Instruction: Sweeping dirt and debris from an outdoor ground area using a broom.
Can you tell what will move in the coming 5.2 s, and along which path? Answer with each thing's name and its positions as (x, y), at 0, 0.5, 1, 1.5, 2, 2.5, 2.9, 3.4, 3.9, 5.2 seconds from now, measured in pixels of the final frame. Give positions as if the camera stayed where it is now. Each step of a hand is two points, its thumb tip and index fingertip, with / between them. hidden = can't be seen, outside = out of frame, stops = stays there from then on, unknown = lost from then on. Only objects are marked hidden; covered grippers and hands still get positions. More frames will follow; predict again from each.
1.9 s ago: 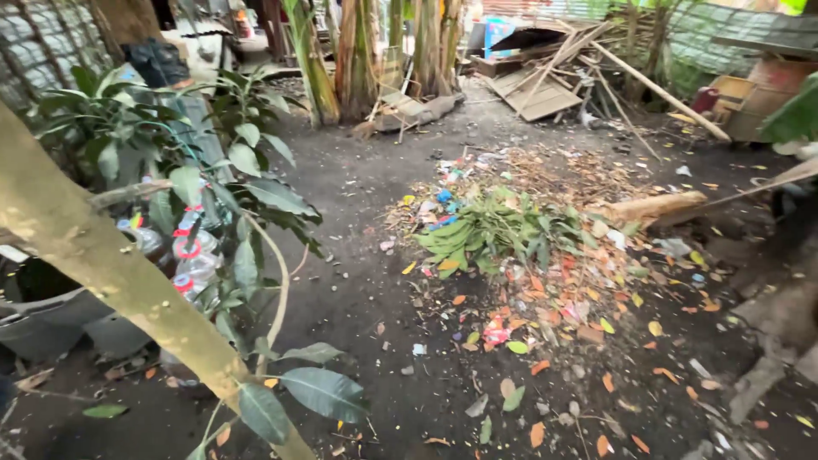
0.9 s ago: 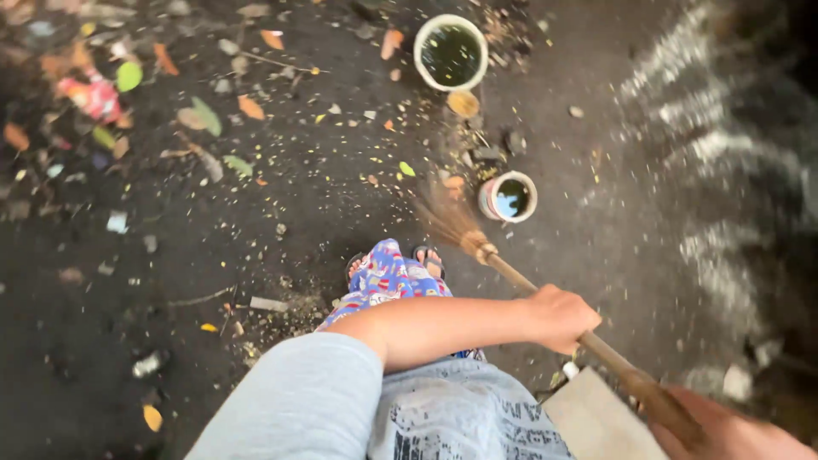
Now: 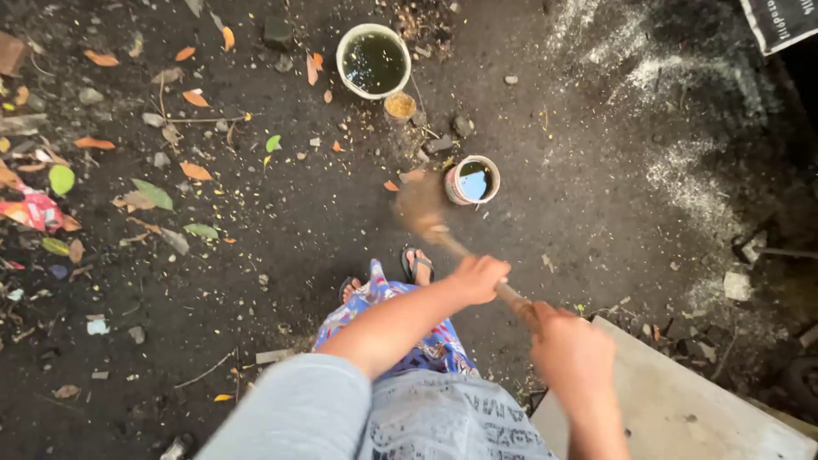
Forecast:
stick broom with wooden handle: (455, 248) (479, 230) (351, 215) (262, 177) outside outside outside outside outside outside
left hand: (500, 290)/(505, 284) (535, 281)/(536, 270) (453, 244)/(452, 241) (348, 198)/(350, 201) (401, 18)/(400, 9) outside outside outside outside outside
right hand: (548, 336)/(546, 320) (600, 340)/(593, 313) (529, 289)/(529, 262) (395, 209)/(387, 195) outside outside outside outside outside outside

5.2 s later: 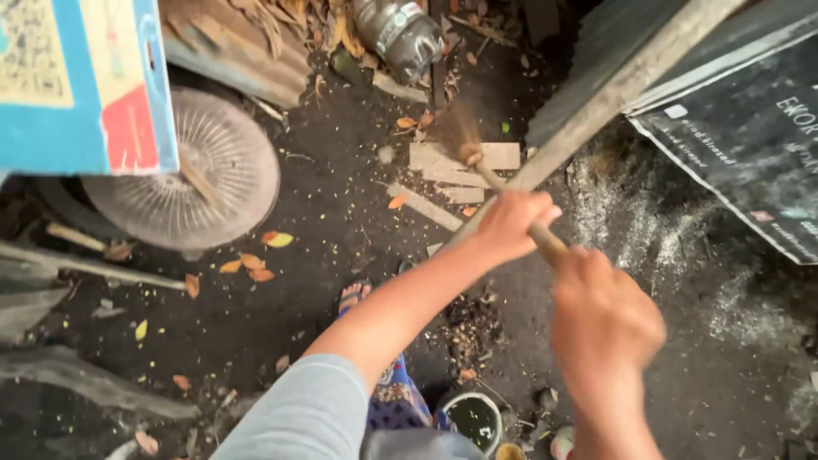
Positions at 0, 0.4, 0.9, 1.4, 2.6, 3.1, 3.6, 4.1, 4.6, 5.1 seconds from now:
stick broom with wooden handle: (488, 175) (448, 145) (427, 93) (437, 175) (262, 400) outside outside outside (15, 424) outside
left hand: (553, 217)/(536, 221) (555, 179)/(562, 173) (498, 142)/(487, 149) (560, 178)/(535, 185) (368, 326)/(359, 317) (245, 364)/(232, 365) (12, 358)/outside outside (0, 289)/outside (89, 370)/(105, 378)
right hand: (572, 255)/(581, 281) (604, 144)/(574, 132) (495, 133)/(481, 115) (640, 200)/(602, 185) (415, 299)/(384, 290) (237, 402)/(221, 404) outside outside outside outside

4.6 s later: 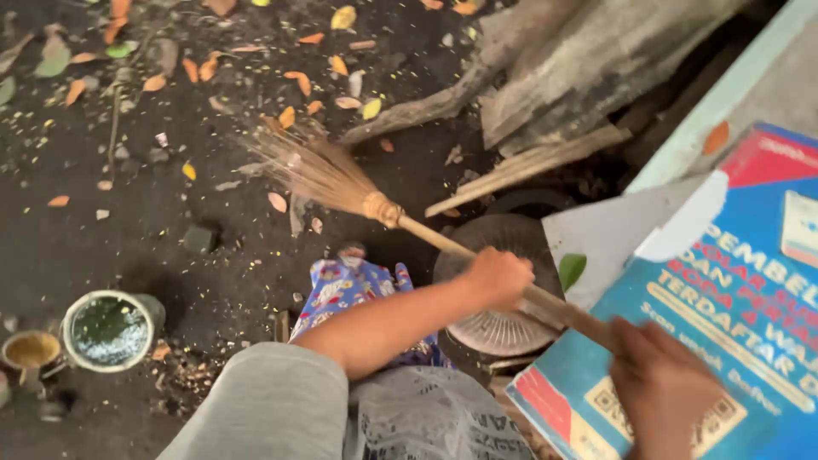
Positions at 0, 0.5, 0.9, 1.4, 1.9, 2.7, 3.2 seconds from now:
stick broom with wooden handle: (428, 235) (324, 319) (289, 171) (127, 149) outside outside outside
left hand: (515, 292)/(512, 281) (424, 299)/(410, 301) (383, 192)/(370, 204) (257, 130)/(249, 134) outside outside outside
right hand: (626, 348)/(618, 320) (438, 362)/(467, 352) (353, 365)/(392, 366) (161, 126)/(204, 103) outside outside outside

